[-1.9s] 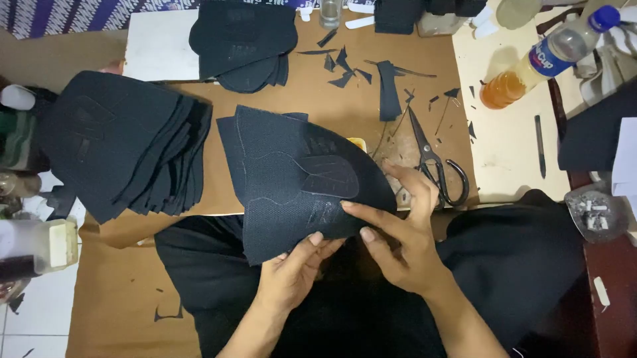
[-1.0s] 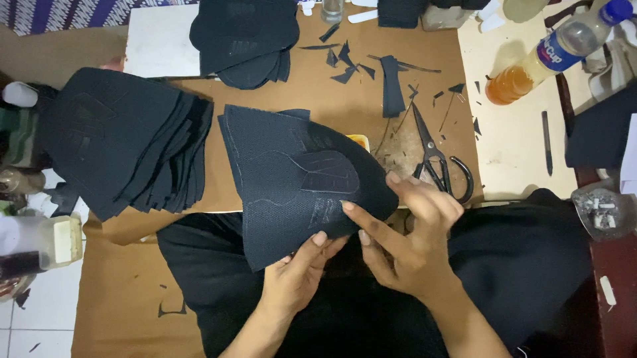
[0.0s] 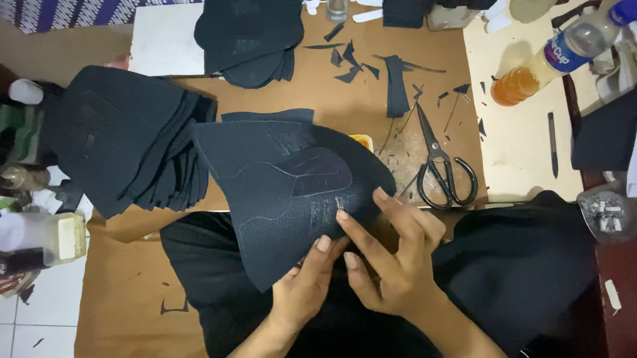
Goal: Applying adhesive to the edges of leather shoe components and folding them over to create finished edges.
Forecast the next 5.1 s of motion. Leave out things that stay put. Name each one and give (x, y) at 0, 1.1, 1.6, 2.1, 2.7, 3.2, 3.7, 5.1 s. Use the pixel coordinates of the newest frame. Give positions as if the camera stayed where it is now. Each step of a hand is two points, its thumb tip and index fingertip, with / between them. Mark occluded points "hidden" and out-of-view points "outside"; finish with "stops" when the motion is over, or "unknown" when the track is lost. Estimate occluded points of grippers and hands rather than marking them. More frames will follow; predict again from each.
black shoe upper with stitched patch: (297, 189) (279, 202) (282, 201) (284, 201) (282, 199) (289, 191) (292, 194) (219, 162)
left hand: (337, 249)/(337, 224) (312, 252)/(316, 233) (333, 262)/(329, 250) (331, 256)/(336, 241) (330, 257)/(340, 260) (316, 243)/(339, 218) (326, 250)/(344, 233) (221, 218)/(231, 233)
right hand: (353, 254)/(344, 216) (345, 262)/(336, 230) (347, 255)/(338, 216) (349, 270)/(347, 241) (344, 277)/(336, 228) (356, 275)/(355, 246) (348, 272)/(341, 219) (353, 176)/(355, 164)

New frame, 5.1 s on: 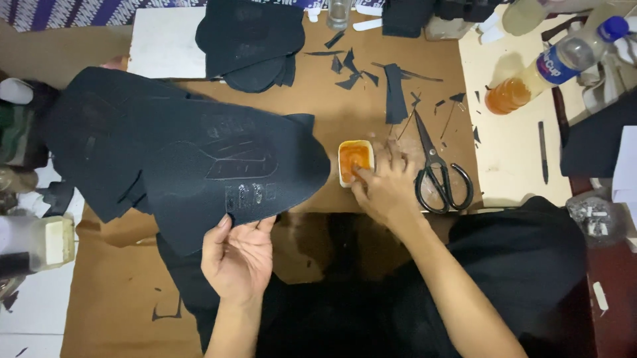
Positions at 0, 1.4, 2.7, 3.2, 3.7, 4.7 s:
black shoe upper with stitched patch: (225, 167) (318, 169) (310, 188) stops
left hand: (226, 223)/(237, 238) (290, 220)/(293, 180) (338, 236)/(333, 218) (336, 239)/(342, 241) (337, 239)/(328, 220) (340, 230)/(346, 236)
right hand: (354, 182)/(356, 170) (408, 181)/(472, 130) (362, 229)/(352, 210) (359, 242)/(345, 221) (361, 234)/(348, 215) (365, 249)/(356, 211)

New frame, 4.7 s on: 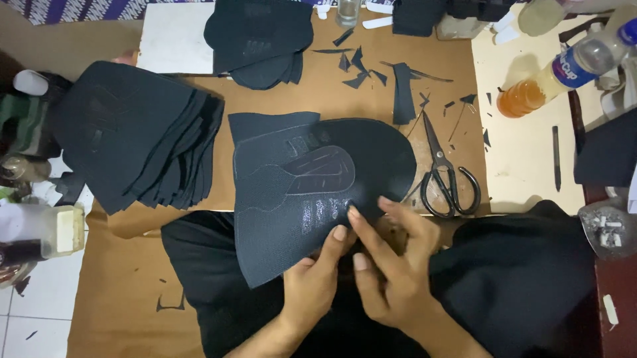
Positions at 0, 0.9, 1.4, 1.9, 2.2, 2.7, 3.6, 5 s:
black shoe upper with stitched patch: (312, 185) (304, 185) (258, 145) (262, 38) outside (255, 14) (236, 53) (236, 53)
black shoe upper with stitched patch: (271, 122) (271, 122) (271, 122) (271, 122) (271, 122) (271, 122) (246, 155) (284, 210)
left hand: (342, 230)/(348, 238) (340, 227)/(351, 222) (287, 170)/(267, 181) (261, 73)/(258, 60) (231, 4)/outside (216, 31)/(194, 8) (272, 167)/(251, 159) (328, 223)/(322, 203)
right hand: (366, 253)/(358, 214) (419, 288)/(423, 240) (464, 228)/(511, 218) (445, 194)/(486, 177) (440, 190)/(479, 173) (392, 181)/(399, 155) (356, 196)/(369, 189) (381, 206)/(413, 184)

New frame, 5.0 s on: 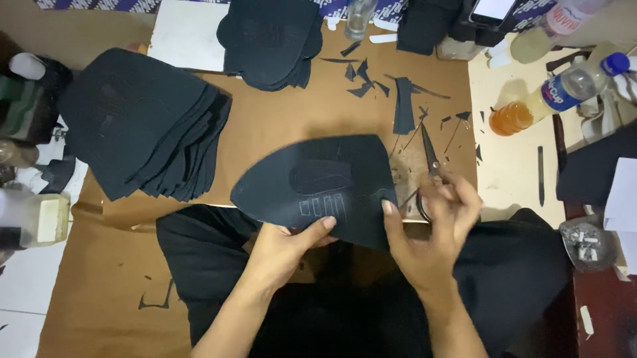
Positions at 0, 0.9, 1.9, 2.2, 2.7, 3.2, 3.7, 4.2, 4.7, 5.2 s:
black shoe upper with stitched patch: (320, 186) (341, 188) (343, 195) (342, 199) (345, 201) (323, 165) (266, 140) (276, 141) (269, 139) (334, 171)
left hand: (335, 217)/(329, 199) (335, 242)/(342, 216) (332, 241)/(336, 212) (333, 247)/(340, 216) (333, 251)/(341, 218) (316, 224)/(314, 195) (250, 187)/(250, 176) (256, 186)/(254, 172) (286, 190)/(279, 170) (340, 224)/(335, 198)
right hand: (386, 203)/(419, 183) (380, 230)/(359, 221) (385, 247)/(357, 240) (384, 250)/(357, 244) (388, 259)/(357, 253) (430, 258)/(424, 251) (354, 185)/(365, 171) (358, 195)/(368, 191) (380, 203)/(390, 206) (377, 222)/(356, 222)

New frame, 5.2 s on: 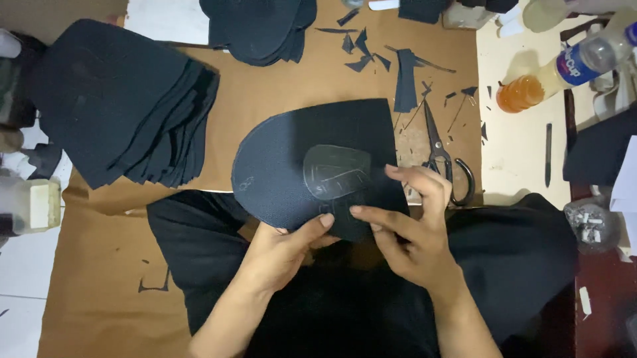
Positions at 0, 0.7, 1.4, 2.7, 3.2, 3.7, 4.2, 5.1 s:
black shoe upper with stitched patch: (323, 169) (329, 178) (330, 184) (249, 141) (249, 148) (308, 177) (323, 192) (319, 190)
left hand: (336, 214)/(331, 186) (325, 223)/(325, 188) (327, 228)/(330, 196) (252, 176)/(248, 160) (257, 191)/(251, 165) (308, 220)/(313, 188) (318, 236)/(327, 201) (318, 235)/(326, 200)
right hand: (376, 213)/(354, 213) (370, 222)/(345, 213) (374, 229)/(350, 212) (357, 169)/(357, 157) (370, 190)/(374, 174) (370, 230)/(349, 218) (362, 233)/(337, 221) (362, 244)/(337, 226)

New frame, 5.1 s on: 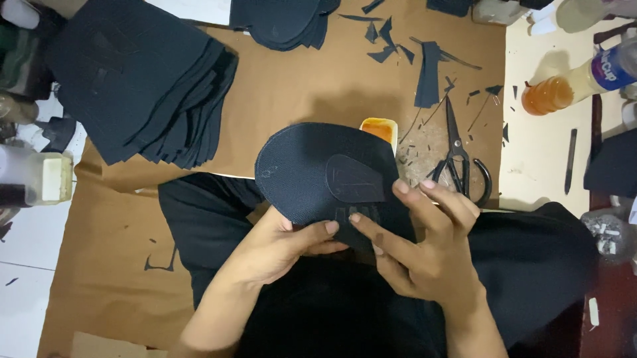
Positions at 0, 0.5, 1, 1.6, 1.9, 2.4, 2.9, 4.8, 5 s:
black shoe upper with stitched patch: (338, 181) (333, 178) (327, 154) (319, 154) (309, 149) (372, 171) (339, 175) (350, 197) (329, 171)
left hand: (335, 226)/(344, 192) (335, 220)/(344, 187) (333, 210)/(333, 178) (331, 221)/(326, 182) (339, 228)/(327, 197) (346, 241)/(354, 199) (304, 223)/(319, 198) (295, 247)/(310, 226) (299, 239)/(312, 204)
right hand: (380, 238)/(356, 218) (376, 245)/(357, 221) (437, 273)/(437, 238) (396, 277)/(386, 234) (429, 239)/(510, 200) (436, 207)/(560, 164) (430, 240)/(428, 224) (486, 278)/(447, 249) (543, 276)/(561, 248)

